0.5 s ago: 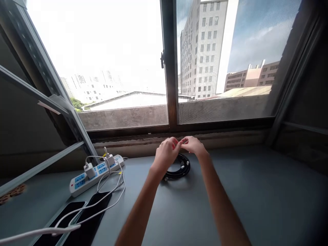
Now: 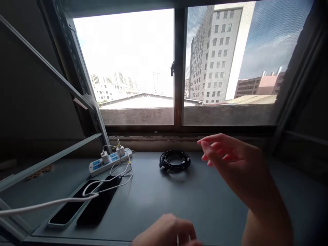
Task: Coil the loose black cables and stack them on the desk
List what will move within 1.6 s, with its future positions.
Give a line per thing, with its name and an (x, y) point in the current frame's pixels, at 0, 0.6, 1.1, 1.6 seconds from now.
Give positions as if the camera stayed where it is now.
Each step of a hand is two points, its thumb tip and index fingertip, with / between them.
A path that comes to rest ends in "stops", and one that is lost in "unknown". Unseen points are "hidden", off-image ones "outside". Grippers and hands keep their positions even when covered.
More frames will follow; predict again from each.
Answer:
right hand: (199, 145)/(198, 147) (212, 204)/(209, 205) stops

